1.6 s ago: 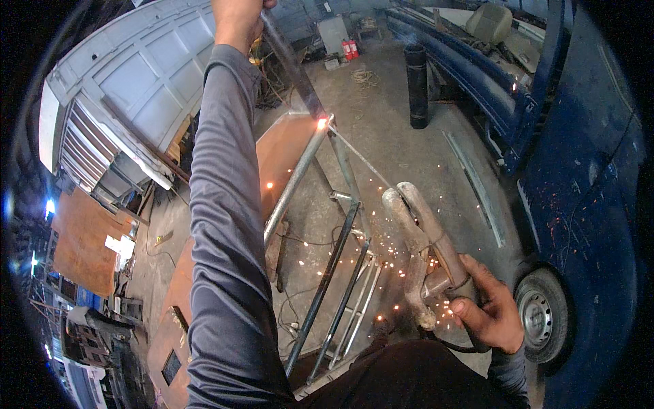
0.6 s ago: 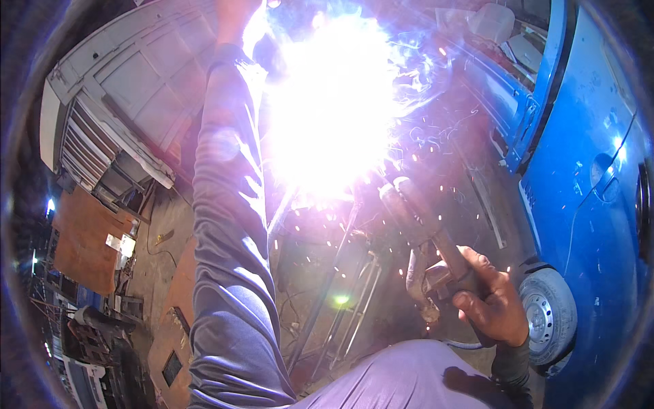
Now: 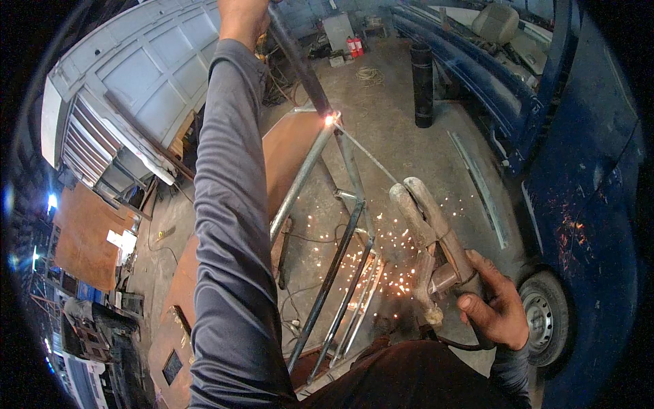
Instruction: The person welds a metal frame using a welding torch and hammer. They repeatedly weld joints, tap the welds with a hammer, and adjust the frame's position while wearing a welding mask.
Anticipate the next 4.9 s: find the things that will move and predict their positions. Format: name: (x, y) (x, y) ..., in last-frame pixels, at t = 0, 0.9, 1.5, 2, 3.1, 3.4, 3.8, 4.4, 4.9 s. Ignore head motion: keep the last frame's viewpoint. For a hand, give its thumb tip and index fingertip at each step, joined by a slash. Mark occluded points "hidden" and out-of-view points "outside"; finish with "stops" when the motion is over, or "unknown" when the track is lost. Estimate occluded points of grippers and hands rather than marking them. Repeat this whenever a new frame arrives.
welding electrode holder: (452, 251) (462, 250) (454, 249) (451, 249) (449, 249) (450, 249) (444, 251) (465, 246) (509, 282)
ball-peen hammer: (285, 41) (282, 42) (287, 37) (288, 39) (286, 40) (287, 39) (289, 39) (291, 39) (296, 30)
right hand: (460, 300)/(466, 258) (470, 306)/(471, 259) (461, 298)/(466, 255) (459, 298)/(464, 256) (457, 300)/(463, 255) (457, 300)/(465, 255) (453, 302)/(457, 252) (471, 296)/(474, 249) (508, 311)/(514, 280)

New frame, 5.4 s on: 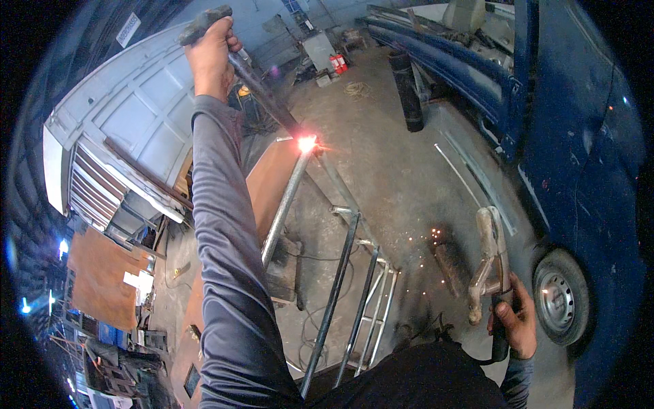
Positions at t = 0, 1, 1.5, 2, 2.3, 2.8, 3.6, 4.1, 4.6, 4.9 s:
welding electrode holder: (498, 278) (498, 261) (456, 300) (435, 357) (446, 372) (456, 363) (159, 209) (174, 216) (179, 209) (181, 206)
ball-peen hammer: (245, 74) (351, 218) (506, 290) (497, 352) (472, 387) (493, 395) (509, 195) (366, 68) (342, 63) (341, 92)
left hand: (229, 18)/(225, 17) (404, 148)/(358, 106) (502, 302)/(493, 267) (505, 356)/(508, 331) outside/(432, 408) (493, 391)/(488, 375) (236, 233)/(232, 237) (232, 224)/(232, 227) (236, 224)/(228, 227) (238, 226)/(229, 228)
right hand: (499, 305)/(508, 274) (498, 279)/(503, 244) (477, 324)/(469, 308) (466, 372)/(459, 357) (469, 389)/(467, 380) (489, 401)/(485, 394) (508, 202)/(493, 176) (345, 72)/(330, 47) (309, 82)/(292, 58) (322, 101)/(302, 84)

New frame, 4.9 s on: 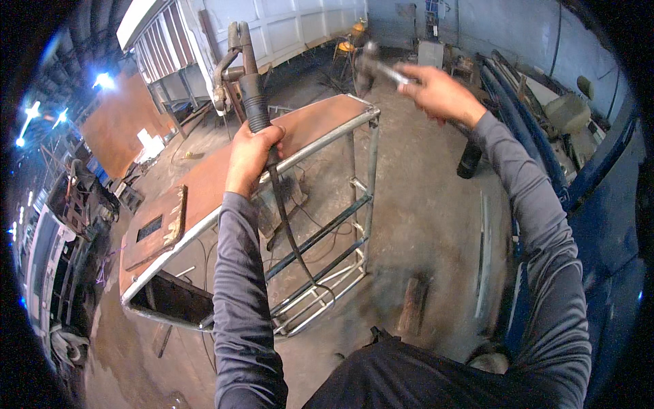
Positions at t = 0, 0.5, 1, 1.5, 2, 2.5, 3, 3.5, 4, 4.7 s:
welding electrode holder: (250, 88) (250, 88) (251, 85) (246, 87) (242, 88) (243, 83) (257, 82) (296, 94) (417, 160) (436, 201)
ball-peen hammer: (419, 90) (427, 83) (426, 92) (414, 77) (389, 42) (317, 105) (298, 134) (289, 134) stops
left hand: (281, 130)/(273, 128) (279, 129)/(273, 130) (282, 130)/(274, 129) (281, 129)/(271, 128) (279, 126)/(274, 128) (284, 129)/(277, 124) (293, 135)/(288, 127) (319, 168)/(315, 149) (161, 229)/(153, 211) (140, 235)/(119, 227)
right hand: (402, 88)/(396, 67) (406, 75)/(402, 56) (405, 86)/(401, 65) (387, 55)/(384, 38) (352, 11)/(352, 3) (304, 115)/(296, 98) (291, 135)/(287, 131) (284, 143)/(296, 109) (415, 195)/(417, 174) (433, 236)/(433, 210)

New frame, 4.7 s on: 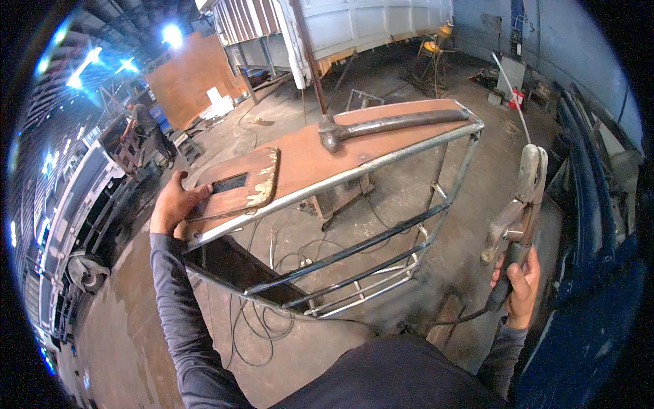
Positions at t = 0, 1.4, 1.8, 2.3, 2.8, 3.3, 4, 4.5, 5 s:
welding electrode holder: (521, 230) (516, 265) (497, 269) (492, 269) (490, 269) (490, 268) (499, 267) stops
wooden welding shield with dark window: (231, 185) (317, 68) (406, 70) (416, 68) (462, 129) (472, 142) (409, 66) (475, 141) (421, 84)
left hand: (207, 189)/(182, 177) (236, 102)/(222, 86) (348, 69)/(327, 44) (363, 61)/(341, 40) (427, 106)/(394, 75) (444, 124)/(412, 88) (333, 67)/(315, 42) (438, 125)/(384, 64) (349, 72)/(304, 51)
right hand: (513, 263)/(514, 237) (512, 294)/(523, 268) (490, 304)/(506, 276) (481, 303)/(501, 276) (480, 299)/(494, 273) (479, 296)/(491, 271) (490, 300)/(503, 275) (491, 295)/(500, 269) (489, 303)/(504, 276)

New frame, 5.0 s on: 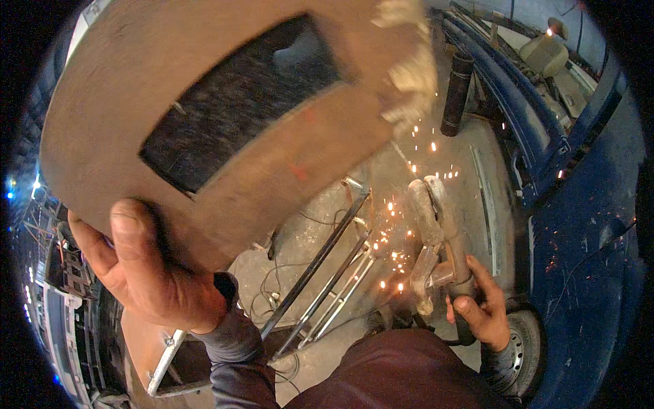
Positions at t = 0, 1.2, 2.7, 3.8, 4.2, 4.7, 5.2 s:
welding electrode holder: (453, 256) (446, 259) (108, 361) (115, 234) (135, 229) (141, 225) (140, 218)
ball-peen hammer: (254, 152) (254, 152) (254, 152) (336, 79) (412, 35) (404, 36) (402, 57)
wooden welding shield with dark window: (235, 112) (330, 160) outside (269, 294) (279, 277) (271, 279) (254, 285)
left hand: (113, 205)/(88, 182) (220, 244)/(151, 155) (199, 392)/(173, 358) (157, 241)/(168, 236) (176, 229)/(184, 232) (178, 227)/(191, 228) (172, 226)/(191, 224)
right hand: (457, 302)/(462, 259) (449, 299)/(453, 256) (130, 391)/(106, 346) (314, 94)/(300, 75) (399, 37)/(381, 12) (392, 49)/(373, 23) (391, 58)/(372, 36)

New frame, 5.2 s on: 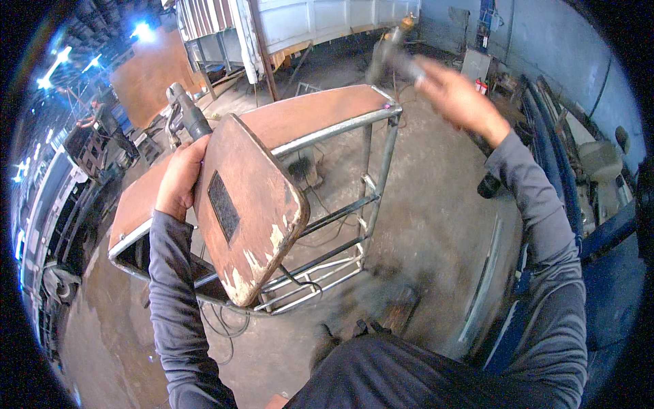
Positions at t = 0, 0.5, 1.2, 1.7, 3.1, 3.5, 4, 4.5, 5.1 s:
welding electrode holder: (192, 118) (188, 119) (195, 113) (197, 115) (129, 311) (114, 314) (120, 219) (311, 198) (409, 268)
ball-peen hammer: (437, 90) (428, 109) (444, 85) (446, 93) (260, 115) (220, 147) stops
wooden welding shield with dark window: (245, 208) (227, 213) (224, 208) (228, 208) outside outside (158, 373) (225, 347) (234, 372)
left hand: (212, 134)/(224, 141) (206, 139)/(220, 146) (208, 136)/(224, 141) (213, 135)/(227, 141) (155, 348)/(156, 313) (145, 355)/(143, 310) (145, 305)/(159, 237) (280, 292)/(299, 240) (207, 356)/(213, 335)
right hand: (419, 85)/(415, 64) (414, 101)/(408, 81) (425, 86)/(419, 67) (430, 91)/(425, 77) (243, 136)/(225, 119) (212, 160)/(188, 154) (160, 228)/(159, 184) (279, 242)/(297, 194) (401, 294)/(426, 246)

